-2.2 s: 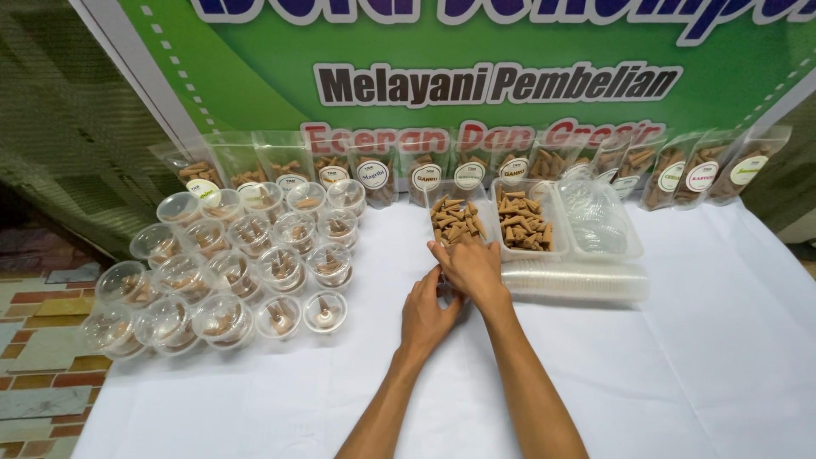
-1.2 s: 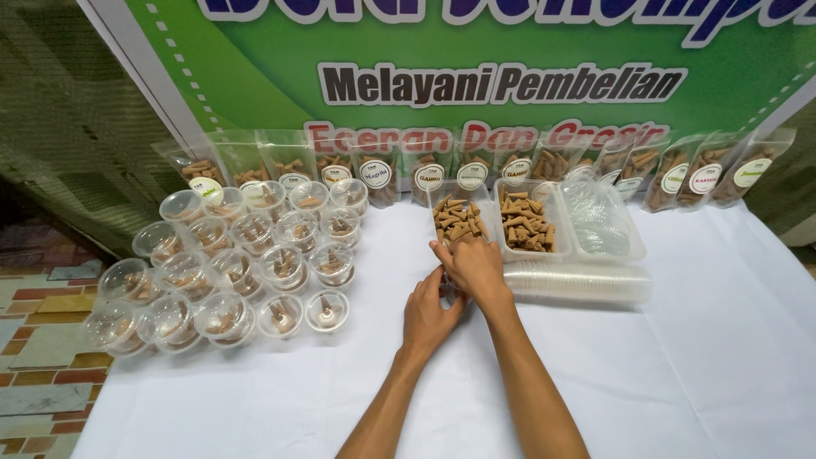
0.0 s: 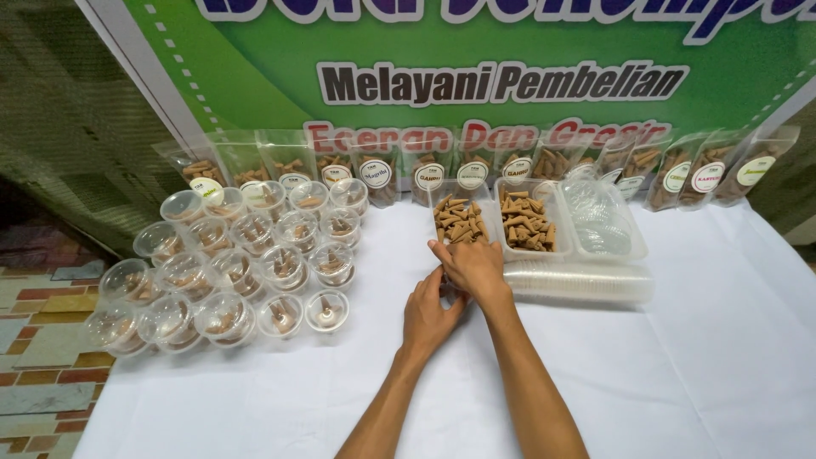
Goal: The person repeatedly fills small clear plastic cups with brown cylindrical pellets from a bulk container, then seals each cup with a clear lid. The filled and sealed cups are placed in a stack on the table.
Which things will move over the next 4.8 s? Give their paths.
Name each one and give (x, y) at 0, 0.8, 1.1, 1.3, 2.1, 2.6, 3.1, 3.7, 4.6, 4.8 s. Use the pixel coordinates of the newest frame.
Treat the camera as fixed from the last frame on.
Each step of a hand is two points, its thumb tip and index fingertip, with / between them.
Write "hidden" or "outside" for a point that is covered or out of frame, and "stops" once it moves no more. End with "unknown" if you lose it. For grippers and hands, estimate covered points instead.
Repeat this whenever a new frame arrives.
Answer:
small clear plastic cup: (450, 291) (454, 285) (453, 286) (453, 286) (458, 284) (467, 285) (470, 286) (471, 287) (454, 283) (454, 283)
small bunch of brown cone pellets: hidden (458, 258) (459, 263) (460, 267) (463, 280) (469, 280) (472, 283) (473, 285) (454, 281) (454, 281)
clear round plastic lid: hidden hidden hidden hidden hidden hidden hidden (606, 237) (451, 307) (449, 316)
left hand: (468, 295)/(449, 268) (465, 296)/(447, 266) (467, 296)/(447, 266) (467, 296)/(449, 266) (469, 298)/(449, 265) (475, 300)/(459, 263) (475, 300)/(463, 267) (475, 301)/(464, 268) (419, 297)/(417, 281) (440, 304)/(434, 289)
right hand: (430, 241)/(446, 259) (461, 273)/(456, 258) (463, 281)/(456, 271) (462, 280)/(455, 273) (466, 279)/(459, 271) (508, 260)/(505, 254) (623, 241)/(623, 234) (630, 235)/(628, 231) (469, 294)/(469, 286) (467, 301)/(465, 292)

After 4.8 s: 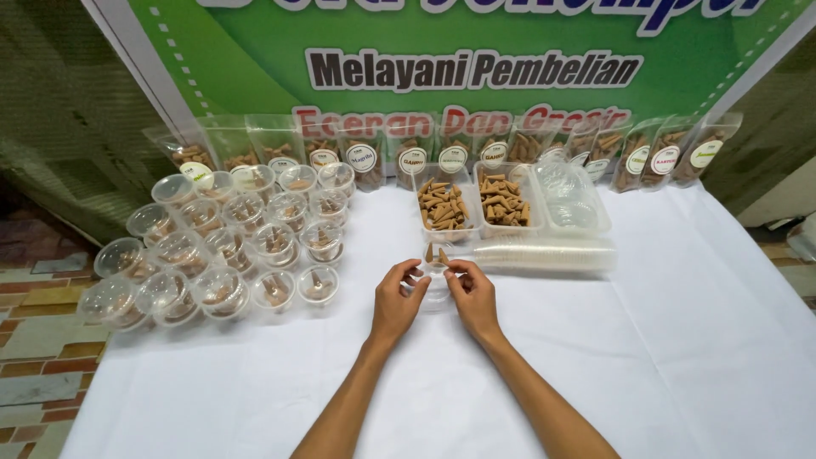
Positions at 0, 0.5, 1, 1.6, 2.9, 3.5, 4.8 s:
left hand: (424, 277)/(419, 263) (429, 279)/(433, 274) stops

